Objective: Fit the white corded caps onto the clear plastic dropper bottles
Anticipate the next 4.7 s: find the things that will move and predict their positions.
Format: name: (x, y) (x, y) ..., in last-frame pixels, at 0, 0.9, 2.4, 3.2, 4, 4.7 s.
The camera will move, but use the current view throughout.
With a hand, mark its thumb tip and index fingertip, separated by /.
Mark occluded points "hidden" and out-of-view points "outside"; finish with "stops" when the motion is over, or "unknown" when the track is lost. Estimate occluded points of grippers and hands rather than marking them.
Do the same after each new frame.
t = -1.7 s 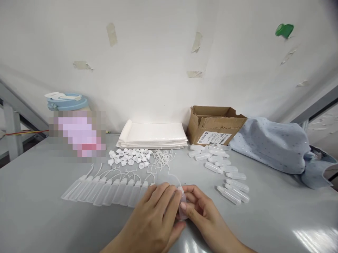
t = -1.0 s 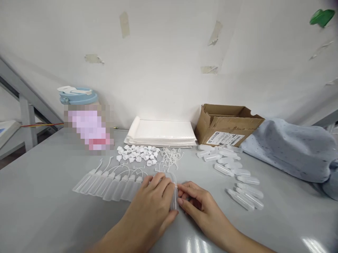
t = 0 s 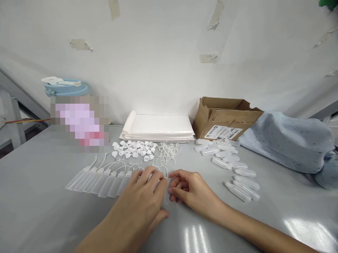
left hand: (162, 202)/(166, 191) (158, 197)/(170, 183) (157, 203)/(169, 191) (155, 200)/(168, 185) (159, 192)/(160, 169) (170, 155)/(172, 154)
right hand: (170, 190)/(166, 182) (176, 188)/(167, 177) (172, 193)/(166, 184) (171, 195)/(164, 182) (177, 182)/(172, 168) (230, 180)/(225, 178)

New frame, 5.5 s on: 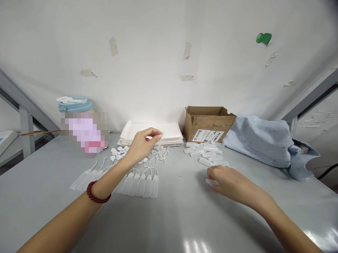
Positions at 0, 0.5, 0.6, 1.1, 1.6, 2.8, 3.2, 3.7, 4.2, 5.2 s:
clear plastic dropper bottle: (213, 183) (201, 172) (197, 173) (190, 177) (182, 182) (176, 189) (175, 188) (169, 187) (164, 187) (161, 187)
white corded cap: (160, 134) (166, 127) (165, 127) (166, 145) (173, 173) (176, 178) (175, 177) (169, 177) (165, 177) (163, 178)
left hand: (162, 135)/(162, 137) (166, 124)/(167, 126) (166, 128)/(166, 129) (165, 143)/(165, 146) (174, 170)/(176, 172) (170, 187)/(177, 182) (175, 194)/(177, 182) (166, 192)/(170, 182) (163, 194)/(167, 185) (158, 192)/(162, 183)
right hand: (219, 184)/(214, 186) (200, 175)/(196, 172) (194, 173)/(190, 169) (185, 176)/(181, 172) (181, 186)/(175, 178) (173, 186)/(173, 183) (173, 184)/(173, 181) (170, 199)/(163, 188) (168, 197)/(161, 186) (169, 194)/(163, 184)

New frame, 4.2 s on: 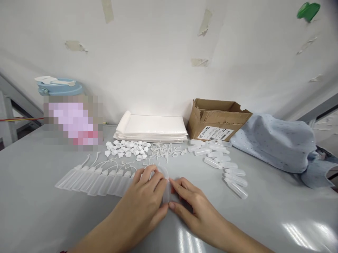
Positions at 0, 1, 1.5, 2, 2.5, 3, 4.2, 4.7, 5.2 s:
clear plastic dropper bottle: (213, 163) (213, 163) (213, 163) (213, 163) (214, 162) (212, 163) (184, 181) (183, 186) (184, 196)
white corded cap: hidden hidden hidden hidden hidden hidden (167, 178) (170, 183) (172, 192)
left hand: (165, 198)/(169, 188) (158, 196)/(163, 186) (157, 197)/(161, 186) (163, 193)/(163, 182) (157, 180)/(158, 188) (166, 155)/(166, 159) (166, 178)/(167, 184) (170, 183)/(169, 189) (173, 188)/(174, 196)
right hand: (171, 204)/(162, 189) (171, 198)/(164, 186) (169, 200)/(164, 185) (175, 193)/(170, 182) (210, 161)/(206, 156) (214, 167)/(207, 163) (188, 186)/(191, 183) (187, 191)/(191, 187) (182, 201)/(183, 195)

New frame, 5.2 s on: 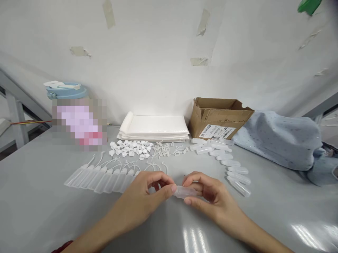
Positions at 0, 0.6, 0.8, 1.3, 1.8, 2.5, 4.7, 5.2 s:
clear plastic dropper bottle: (186, 192) (185, 183) (185, 183) (182, 189) (174, 187) stops
clear plastic dropper bottle: (239, 178) (239, 178) (239, 178) (239, 178) (239, 178) (239, 178) hidden (209, 170)
white corded cap: (174, 189) (181, 176) (183, 174) (180, 178) (174, 176) stops
white corded cap: hidden hidden hidden hidden hidden hidden (163, 130) (167, 149)
left hand: (175, 184)/(176, 192) (161, 170)/(169, 167) (175, 190)/(181, 172) (178, 194)/(183, 179) (173, 194)/(177, 181) (172, 197)/(176, 180) (164, 129)/(164, 133) (167, 147)/(167, 151)
right hand: (184, 197)/(185, 191) (183, 188)/(176, 178) (183, 182)/(180, 177) (179, 187)/(177, 182) (179, 191)/(173, 179) (178, 193)/(172, 181) unknown

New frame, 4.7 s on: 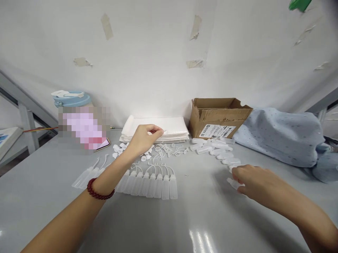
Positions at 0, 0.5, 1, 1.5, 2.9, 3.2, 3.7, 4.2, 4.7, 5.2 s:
clear plastic dropper bottle: hidden (207, 169) (189, 183) (187, 181) (182, 187) stops
white corded cap: (163, 131) (167, 149) (184, 180) (186, 173) (179, 177) stops
left hand: (164, 131)/(164, 134) (167, 148)/(167, 152) (179, 184)/(187, 185) (185, 191)/(189, 178) (182, 199)/(182, 180) (181, 202)/(181, 180) (175, 200)/(175, 180) (167, 201)/(173, 179) (163, 201)/(168, 177) (157, 199)/(164, 176)

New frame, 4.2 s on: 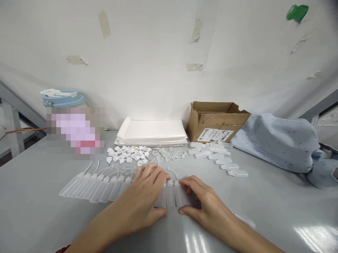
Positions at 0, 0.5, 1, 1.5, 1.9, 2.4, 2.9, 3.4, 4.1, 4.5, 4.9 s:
clear plastic dropper bottle: (245, 221) (245, 221) (245, 221) (245, 221) (245, 221) (245, 221) (231, 210) (225, 214) (219, 207) (215, 205) hidden
white corded cap: hidden hidden hidden hidden hidden hidden hidden hidden (149, 150) (146, 147) (178, 191)
left hand: (164, 211)/(170, 186) (160, 210)/(165, 184) (153, 208)/(161, 183) (156, 211)/(162, 182) (179, 210)/(178, 181) (172, 187)/(169, 172) (146, 164)/(154, 161) (159, 167)/(161, 164) (150, 152)/(152, 142) (147, 147)/(148, 149) (178, 185)/(179, 197)
right hand: (182, 211)/(177, 187) (180, 211)/(176, 182) (180, 211)/(176, 182) (205, 213)/(191, 174) (218, 211)/(203, 173) (244, 225)/(214, 191) (243, 211)/(232, 208) (230, 212)/(223, 209) (211, 197)/(211, 198) (198, 184)/(197, 175) (189, 200)/(186, 185)

